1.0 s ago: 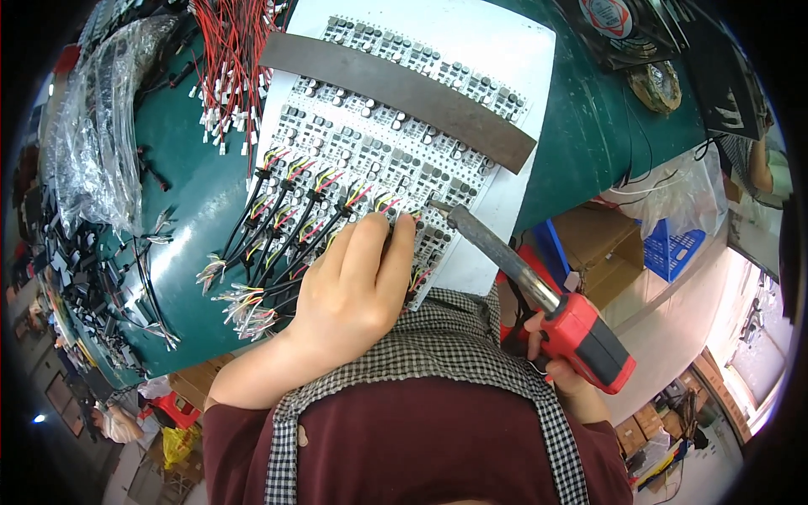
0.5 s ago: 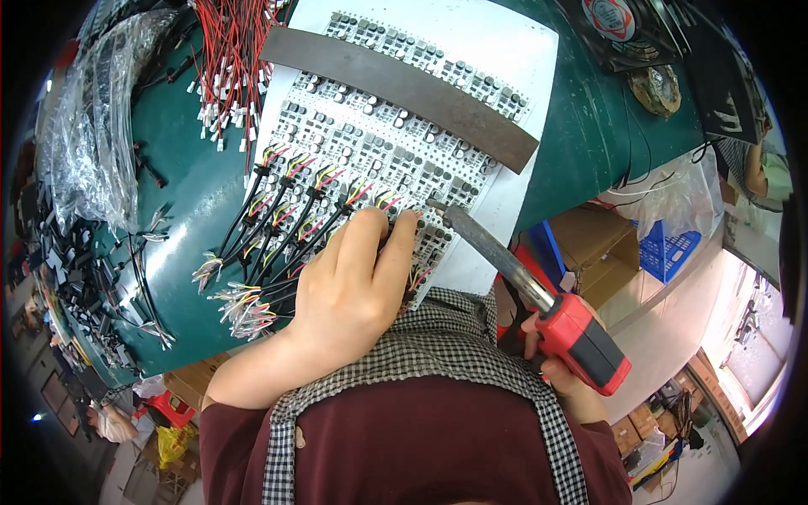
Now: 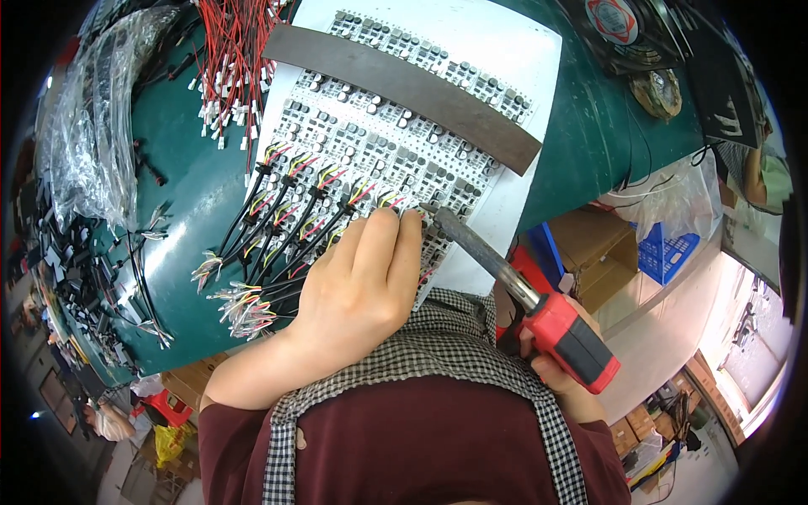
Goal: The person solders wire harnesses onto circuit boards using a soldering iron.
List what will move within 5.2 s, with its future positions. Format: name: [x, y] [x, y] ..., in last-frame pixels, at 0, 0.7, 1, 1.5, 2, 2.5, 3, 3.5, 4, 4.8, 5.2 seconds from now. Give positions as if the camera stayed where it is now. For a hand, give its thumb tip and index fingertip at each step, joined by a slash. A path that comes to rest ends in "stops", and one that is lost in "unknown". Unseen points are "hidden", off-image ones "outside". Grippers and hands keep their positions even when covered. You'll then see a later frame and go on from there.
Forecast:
right hand: [514, 365]/[537, 295] [515, 363]/[526, 314] [523, 364]/[527, 313] [511, 372]/[543, 307] [513, 372]/[545, 308] [505, 362]/[536, 299] [499, 357]/[541, 307] [507, 370]/[543, 309] [509, 362]/[536, 298] [505, 362]/[537, 300] [513, 367]/[539, 310]

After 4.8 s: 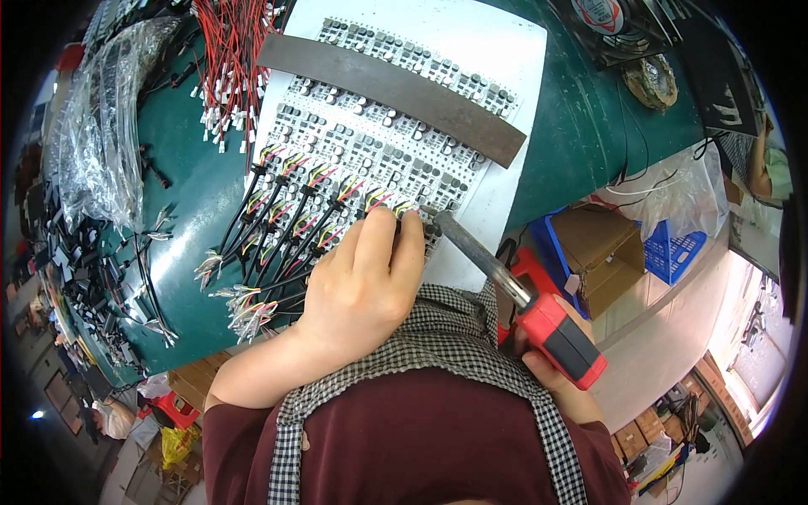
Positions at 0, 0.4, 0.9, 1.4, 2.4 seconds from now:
red and black soldering gun: [538, 313] [561, 323] [575, 317] [611, 305] [605, 309]
black wire harness with colored leads: [396, 230] [399, 232] [377, 255] [356, 278] [356, 278]
left hand: [396, 245]/[407, 216] [399, 246]/[407, 218] [399, 249]/[401, 228] [244, 224]/[239, 217] [111, 269]/[111, 247]
right hand: [504, 362]/[535, 298] [514, 367]/[540, 309] [549, 367]/[531, 321] [589, 335]/[598, 286] [576, 350]/[579, 298]

